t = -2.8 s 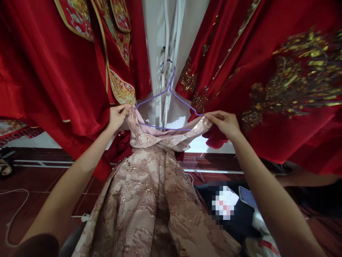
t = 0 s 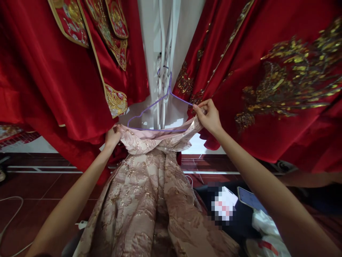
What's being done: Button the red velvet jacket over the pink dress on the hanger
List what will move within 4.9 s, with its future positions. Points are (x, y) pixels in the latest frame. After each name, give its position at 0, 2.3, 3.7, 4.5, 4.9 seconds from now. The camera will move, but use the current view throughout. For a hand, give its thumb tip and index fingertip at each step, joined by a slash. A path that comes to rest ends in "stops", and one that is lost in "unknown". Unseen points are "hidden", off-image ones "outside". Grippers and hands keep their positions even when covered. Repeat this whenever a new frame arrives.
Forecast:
red velvet jacket: (120, 153) (132, 138) (150, 129) (166, 128) (165, 129)
pink brocade dress: (155, 197) (156, 199) (155, 208) stops
purple wire hanger: (169, 104) (169, 101) (164, 103) (164, 95) (164, 95)
left hand: (119, 127)/(121, 129) (126, 107)/(128, 110) (145, 112)/(143, 117) (147, 116)/(146, 113) (149, 115)/(147, 114)
right hand: (194, 107)/(198, 107) (193, 106)/(196, 108) (169, 127)/(173, 123) (189, 128)/(196, 129) (180, 119)/(184, 124)

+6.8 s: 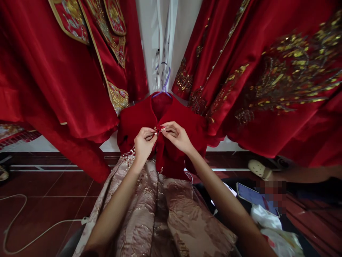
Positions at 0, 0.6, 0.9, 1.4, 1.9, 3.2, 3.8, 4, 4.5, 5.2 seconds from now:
left hand: (157, 135)/(154, 131) (158, 136)/(159, 134) (160, 134)/(160, 134) (153, 137)/(159, 132) (153, 148)/(159, 139) (144, 143)/(144, 142) (142, 144)/(136, 140) (141, 144)/(136, 138) (141, 142)/(139, 138) (142, 140)/(140, 136)
right hand: (164, 134)/(164, 128) (163, 131)/(161, 126) (163, 132)/(162, 124) (164, 136)/(169, 127) (173, 149)/(172, 152) (155, 145)/(157, 146) (149, 144)/(149, 139) (146, 142)/(147, 137) (144, 138)/(145, 135) (146, 137)/(145, 133)

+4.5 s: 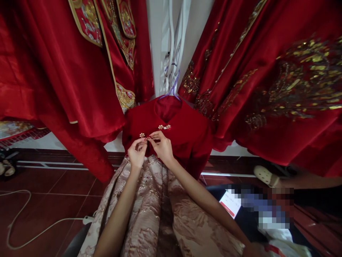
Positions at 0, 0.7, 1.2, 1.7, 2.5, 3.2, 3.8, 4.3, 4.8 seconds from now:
left hand: (147, 143)/(145, 140) (148, 142)/(146, 137) (147, 143)/(146, 138) (146, 142)/(145, 139) (139, 151)/(138, 150) (118, 140)/(118, 137) (135, 157)/(135, 153) (140, 157)/(135, 141) (141, 156)/(139, 151)
right hand: (151, 140)/(151, 137) (152, 139)/(152, 135) (151, 138)/(150, 136) (150, 139)/(150, 136) (159, 164)/(159, 156) (166, 163)/(167, 158) (165, 165)/(167, 160) (163, 166)/(167, 161) (165, 161)/(168, 158)

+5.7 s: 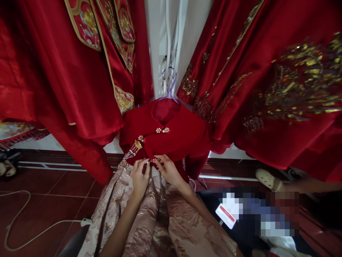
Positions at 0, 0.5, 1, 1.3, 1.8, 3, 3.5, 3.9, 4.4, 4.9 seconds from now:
left hand: (148, 165)/(149, 161) (150, 167)/(148, 161) (150, 167)/(150, 163) (148, 167)/(144, 163) (150, 166)/(148, 163) (144, 143)/(145, 144) (146, 142)/(145, 143) (162, 138)/(160, 136) (167, 133)/(166, 131) (162, 128)/(163, 126)
right hand: (156, 161)/(153, 158) (153, 163)/(151, 159) (152, 163)/(150, 159) (161, 160)/(158, 155) (155, 162)/(155, 158) (165, 164)/(165, 164) (164, 166)/(165, 165) (175, 172)/(174, 171) (181, 168)/(179, 164) (170, 115)/(167, 113)

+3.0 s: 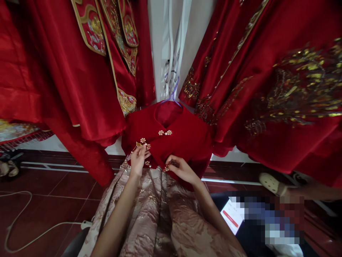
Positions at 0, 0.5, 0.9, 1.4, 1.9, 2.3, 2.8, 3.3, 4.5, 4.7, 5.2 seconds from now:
red velvet jacket: (166, 141) (167, 141) (168, 141) (169, 141) (169, 142) (171, 125) (176, 126) (129, 161) (131, 149) stops
pink brocade dress: (159, 207) (159, 207) (159, 207) (159, 207) (159, 207) (159, 207) (159, 207) (161, 200) (158, 204) (158, 207) (156, 204)
left hand: (146, 145)/(147, 146) (148, 144)/(147, 145) (164, 140)/(162, 138) (169, 135)/(168, 133) (164, 130)/(165, 128) (140, 124)/(140, 107) (131, 115)/(134, 110) (134, 146)/(136, 139) (152, 142)/(154, 142) (170, 138)/(171, 140) (163, 144)/(163, 145)
right hand: (167, 166)/(167, 167) (166, 168)/(167, 167) (177, 175)/(176, 173) (183, 170)/(181, 167) (173, 117)/(169, 116) (178, 131)/(191, 127) (204, 124)/(205, 126) (206, 122)/(203, 120) (208, 156)/(206, 154) (210, 150)/(208, 149) (224, 141)/(224, 142)

